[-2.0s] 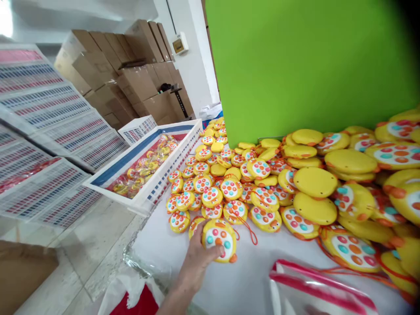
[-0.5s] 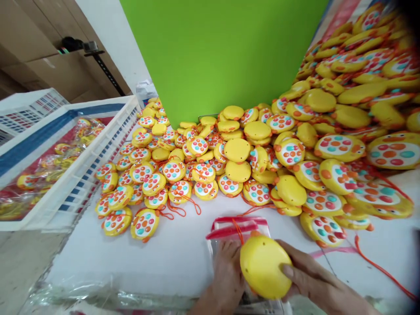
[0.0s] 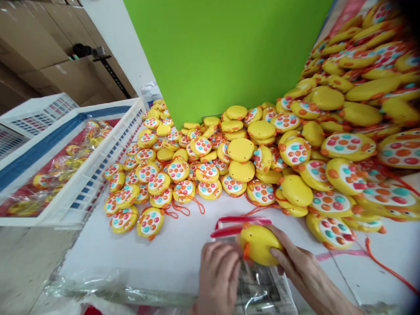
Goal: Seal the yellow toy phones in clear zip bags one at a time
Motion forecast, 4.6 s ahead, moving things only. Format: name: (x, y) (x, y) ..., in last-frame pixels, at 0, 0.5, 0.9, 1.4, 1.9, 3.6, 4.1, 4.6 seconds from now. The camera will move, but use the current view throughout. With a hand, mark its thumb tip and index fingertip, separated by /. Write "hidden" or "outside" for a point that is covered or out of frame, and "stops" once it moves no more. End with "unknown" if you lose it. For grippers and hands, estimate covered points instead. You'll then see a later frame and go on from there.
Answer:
yellow toy phone with orange cord: (261, 245) (262, 278) (256, 281) (259, 283) (259, 282) hidden hidden hidden
yellow toy phone with orange cord: (150, 222) (150, 222) (150, 222) (150, 222) (150, 222) (150, 222) (153, 222) (186, 230)
clear bag with red strip: (253, 276) (268, 276) (257, 275) (263, 288) (263, 272) hidden hidden hidden
left hand: (235, 260)/(240, 257) (237, 234)/(240, 242) (228, 241)/(230, 239) (238, 245)/(247, 253) (232, 247)/(234, 252) unknown
right hand: (272, 249)/(264, 225) (260, 251)/(257, 258) (243, 242)/(238, 247) (257, 235)/(255, 240) (311, 270)/(313, 270) unknown

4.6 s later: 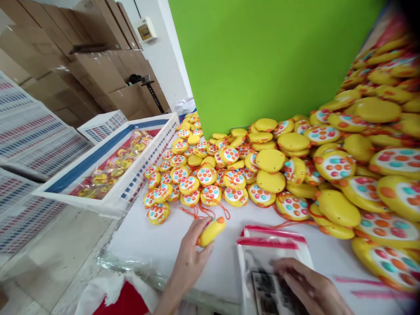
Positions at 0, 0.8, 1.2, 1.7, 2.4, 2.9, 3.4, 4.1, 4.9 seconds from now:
yellow toy phone with orange cord: (211, 232) (314, 223) (306, 235) (302, 267) (282, 259) (289, 260) (292, 261) (295, 276) (296, 310)
clear bag with red strip: (272, 277) (272, 277) (276, 284) (280, 291) (281, 292) (284, 296) (287, 293) stops
left hand: (210, 241)/(211, 221) (280, 281)/(283, 278) (276, 269)/(282, 270) (268, 268)/(266, 242) (279, 285)/(285, 284) (244, 251)/(246, 253) (261, 249)/(263, 259) (256, 263)/(256, 261) (265, 247)/(269, 261)
right hand: (283, 274)/(275, 260) (333, 222)/(325, 215) (324, 235)/(315, 227) (320, 265)/(309, 251) (300, 269)/(286, 243) (308, 269)/(293, 240) (312, 269)/(295, 243) (314, 277)/(290, 254) (284, 277)/(285, 287)

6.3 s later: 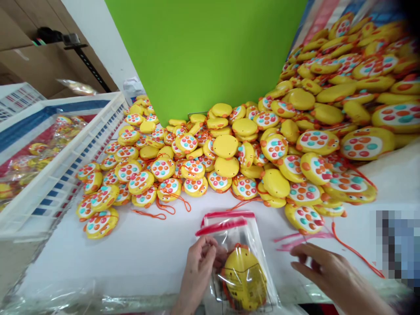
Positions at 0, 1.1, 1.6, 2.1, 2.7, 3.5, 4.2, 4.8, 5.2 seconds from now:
yellow toy phone with orange cord: (244, 278) (202, 263) hidden hidden hidden hidden hidden hidden hidden
yellow toy phone with orange cord: (101, 223) (101, 223) (97, 223) (156, 251) (228, 238) (235, 233) (245, 274) (241, 266) (243, 271)
clear bag with red strip: (238, 270) (197, 265) hidden hidden hidden hidden hidden hidden hidden
clear bag with red strip: hidden (225, 267) (225, 267) (225, 267) (225, 267) (233, 268) (241, 269) (240, 253) (243, 259)
left hand: (219, 244)/(219, 250) (165, 252)/(158, 256) (118, 220)/(97, 215) (142, 243)/(160, 231) (202, 234)/(213, 237) (244, 265)/(250, 258) (223, 229)/(224, 235) (219, 229)/(213, 227) (219, 229)/(215, 229)

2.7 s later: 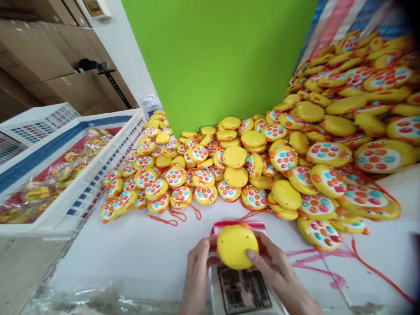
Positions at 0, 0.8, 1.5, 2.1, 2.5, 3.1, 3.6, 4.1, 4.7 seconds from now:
yellow toy phone with orange cord: (237, 246) (244, 242) (254, 285) (251, 277) (253, 282) (253, 293) (256, 286) (255, 298) (252, 295)
clear bag with red strip: (243, 280) (243, 276) (250, 276) (250, 263) (253, 268) (248, 281) (248, 277) (246, 284) (244, 282)
left hand: (212, 241)/(223, 245) (254, 276)/(260, 269) (232, 238)/(233, 243) (228, 237)/(223, 236) (229, 237)/(224, 238) (225, 240)/(228, 247) (223, 240)/(227, 247) (221, 246)/(226, 252) (231, 250)/(239, 260)
right hand: (248, 247)/(242, 235) (259, 252)/(253, 229) (254, 264)/(244, 259) outside outside (240, 259)/(241, 268) (247, 256)/(247, 256) (243, 256)/(244, 267) (230, 246)/(228, 254)

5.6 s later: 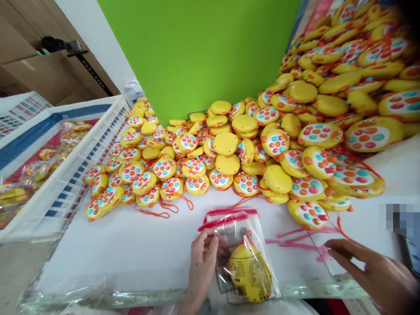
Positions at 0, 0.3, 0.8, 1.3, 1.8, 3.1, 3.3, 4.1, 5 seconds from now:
yellow toy phone with orange cord: (250, 271) (250, 272) (250, 271) (250, 274) (254, 280) hidden hidden hidden hidden
yellow toy phone with orange cord: (144, 182) (144, 182) (144, 182) (144, 182) (144, 182) (129, 173) (150, 191) (236, 231) (238, 248)
clear bag with red strip: (243, 262) (243, 263) (243, 262) (243, 267) (248, 275) hidden hidden hidden hidden
left hand: (220, 233)/(222, 239) (222, 234)/(223, 238) (221, 234)/(222, 239) (216, 238)/(217, 246) (220, 245)/(215, 253) (147, 191)/(143, 180) (149, 199)/(143, 186) (220, 242)/(224, 229) (230, 259)/(240, 236)
right hand: (326, 252)/(324, 240) (304, 245)/(300, 237) (250, 233)/(253, 237) (261, 237)/(263, 245) (267, 242)/(261, 250) unknown

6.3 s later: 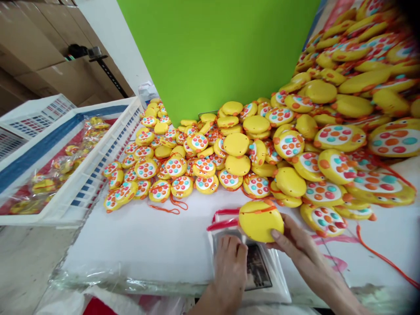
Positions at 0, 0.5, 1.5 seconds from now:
yellow toy phone with orange cord: (261, 221) (243, 228) (252, 245)
clear bag with red strip: (248, 262) (248, 262) (251, 278)
left hand: (241, 250)/(246, 247) (252, 255)/(255, 246) (222, 223)/(224, 227)
right hand: (271, 228)/(265, 216) (257, 237)/(252, 216) (264, 244)/(252, 229)

